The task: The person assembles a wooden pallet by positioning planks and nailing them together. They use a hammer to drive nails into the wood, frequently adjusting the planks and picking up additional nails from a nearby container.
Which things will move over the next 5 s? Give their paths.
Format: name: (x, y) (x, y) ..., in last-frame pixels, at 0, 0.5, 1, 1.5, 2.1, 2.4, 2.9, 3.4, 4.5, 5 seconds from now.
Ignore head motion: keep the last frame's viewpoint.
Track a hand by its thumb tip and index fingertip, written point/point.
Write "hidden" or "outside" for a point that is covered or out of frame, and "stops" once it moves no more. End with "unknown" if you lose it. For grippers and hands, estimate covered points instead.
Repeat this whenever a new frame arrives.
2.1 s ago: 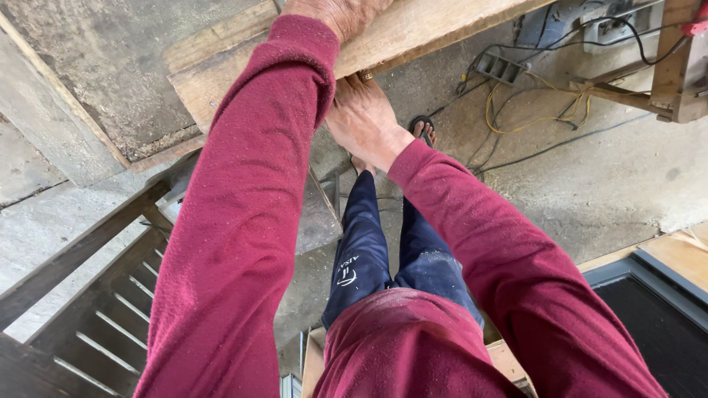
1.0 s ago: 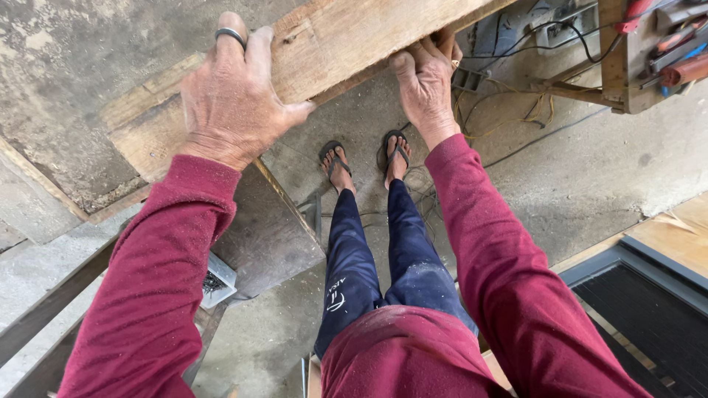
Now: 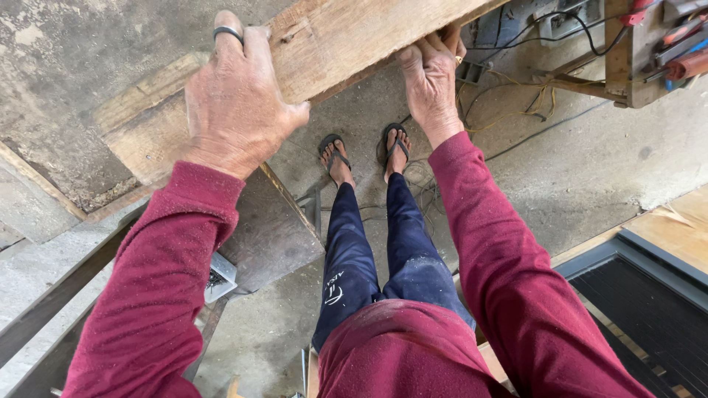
wooden plank assembly with blocks: (345, 39) (358, 31) (360, 33) (362, 41) (348, 39) (355, 43) (374, 15) outside outside outside
claw hammer with black grip: hidden hidden hidden hidden hidden hidden outside outside (556, 120) (505, 92)
left hand: (306, 105)/(258, 40) (328, 76)/outside outside outside/(231, 16) (219, 10)/(238, 34) (214, 14)/(228, 33) outside outside outside outside
right hand: (399, 58)/(392, 32) (373, 76)/(406, 27) (378, 93)/(395, 28) (356, 178)/(356, 133) (267, 154)/(274, 109) (267, 144)/(270, 110) (450, 115)/(454, 92) outside (487, 178)/(483, 177) (463, 163)/(466, 161)

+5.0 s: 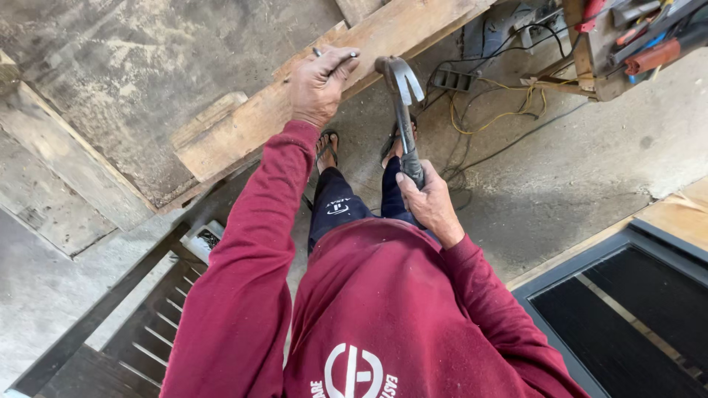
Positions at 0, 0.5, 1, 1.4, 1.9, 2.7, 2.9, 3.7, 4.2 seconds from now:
claw hammer with black grip: (405, 127) (392, 120) (396, 123) (410, 111) (460, 86) (370, 122) (468, 153) (399, 117) (405, 118)
handful of dark nails: (326, 61) (325, 56) (322, 71) hidden hidden (303, 58) (301, 58) (292, 55) (287, 125)
left hand: (354, 64)/(353, 54) (356, 65)/(357, 57) (326, 62)/(329, 45) (310, 54)/(312, 44) (307, 54)/(309, 43) (306, 56)/(306, 47) (308, 53)/(307, 49) (296, 50)/(292, 42) (269, 115)/(267, 104)
right hand: (398, 174)/(402, 173) (396, 171)/(402, 174) (403, 173)/(407, 177) (410, 159)/(411, 160) (434, 161)/(431, 155) (384, 156)/(395, 157) (447, 169)/(442, 160) (413, 153)/(419, 158) (419, 154)/(423, 158)

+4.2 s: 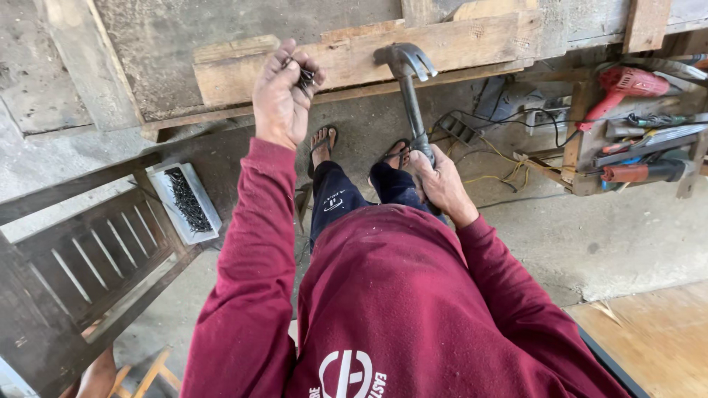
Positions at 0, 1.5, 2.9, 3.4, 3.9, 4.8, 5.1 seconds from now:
wooden plank assembly with blocks: (365, 59) (365, 59) (323, 40) (312, 39) (313, 29) (299, 12) (321, 5)
claw hammer with black grip: (414, 114) (391, 133) (468, 67) (463, 77) (479, 63) (389, 117) (379, 112)
handful of dark nails: (305, 77) (313, 38) hidden hidden hidden hidden hidden
left hand: (292, 61)/(295, 49) (334, 39)/(329, 33) outside outside outside outside outside
right hand: (413, 155)/(415, 162) (357, 158)/(360, 164) (356, 109)/(358, 118) (360, 106)/(359, 104) (383, 105)/(379, 103) (342, 129)/(347, 143) (347, 138)/(347, 151)

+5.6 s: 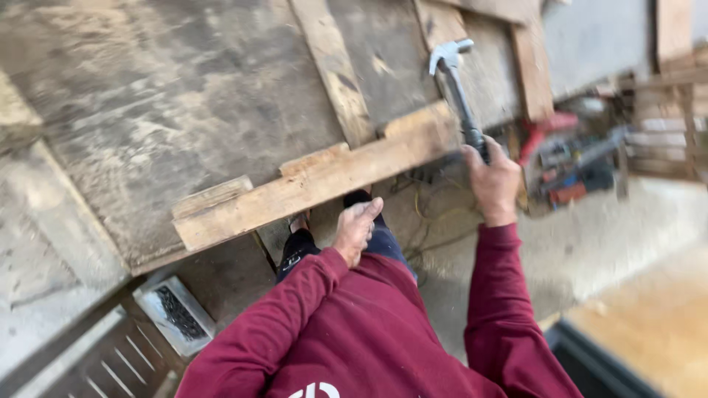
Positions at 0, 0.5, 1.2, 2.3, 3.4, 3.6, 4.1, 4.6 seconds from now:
wooden plank assembly with blocks: (326, 177) (299, 206) (36, 7) outside stops
claw hammer with black grip: (461, 105) (422, 85) stops
weathered chamfered block with EPAL stamp: hidden hidden outside outside (122, 52) (147, 57) (183, 95) (183, 95)
weathered gray wooden block: hidden outside outside outside (167, 131) (153, 118) (119, 132) (119, 132)
left hand: (372, 198)/(375, 209) (287, 209)/(294, 209) (86, 36)/(62, 30) outside (111, 139)/(65, 103) (127, 126)/(84, 90) outside outside
right hand: (462, 149)/(479, 137) (354, 207)/(336, 167) (135, 64)/outside outside (143, 85)/(88, 45) (160, 100)/(110, 49) outside unknown

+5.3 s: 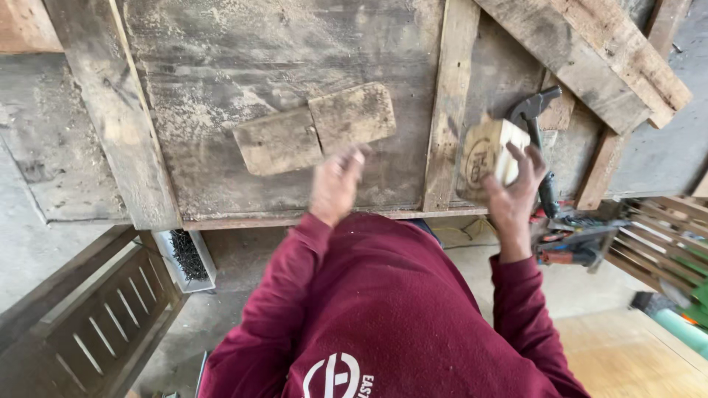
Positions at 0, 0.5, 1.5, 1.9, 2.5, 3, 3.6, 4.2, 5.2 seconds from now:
claw hammer with black grip: (538, 149) (531, 137) (539, 108) (539, 108) (539, 108) (539, 108) (539, 108) (539, 108) hidden
weathered chamfered block with EPAL stamp: (353, 117) (353, 117) (353, 117) (353, 117) (353, 117) (312, 118) (331, 167) (336, 148) (351, 173)
pale wooden block with nail holes: (492, 160) (472, 180) (476, 176) (468, 184) (474, 175) stops
left hand: (357, 155)/(364, 151) (487, 229)/(455, 179) (478, 224)/(481, 176) (471, 227)/(461, 174) (254, 198)/(189, 140) (283, 159)/(243, 120) (292, 151)/(279, 172) (284, 157)/(273, 148) (322, 196)/(306, 172)
right hand: (483, 171)/(509, 144) (525, 189)/(551, 164) (537, 188)/(540, 171) (530, 204)/(532, 182) (355, 161)/(365, 129) (338, 130)/(359, 110) (375, 173)/(378, 168) (372, 160)/(382, 134) (337, 201)/(382, 151)

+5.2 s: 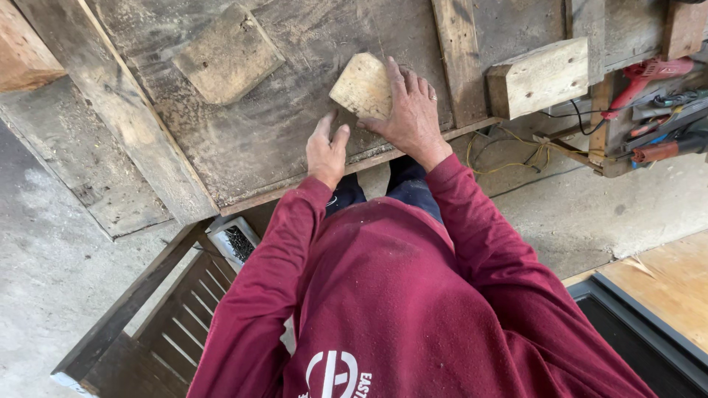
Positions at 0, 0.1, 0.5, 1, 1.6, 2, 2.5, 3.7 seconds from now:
weathered chamfered block with EPAL stamp: (367, 88) (365, 89) (364, 102) (373, 135) (339, 148) (333, 153) (332, 156) (289, 169)
left hand: (348, 126)/(331, 109) (346, 119)/(327, 101) (347, 109)/(344, 106) (345, 156)/(320, 124) (316, 160)/(304, 148) (306, 165)/(288, 139) (301, 178)/(284, 145) (247, 186)/(241, 168)
right hand: (361, 125)/(395, 56) (367, 131)/(393, 58) (361, 142)/(391, 84) (410, 153)/(393, 111) (357, 160)/(372, 145) (350, 165)/(364, 127) (341, 154)/(345, 128) (289, 181)/(297, 137)

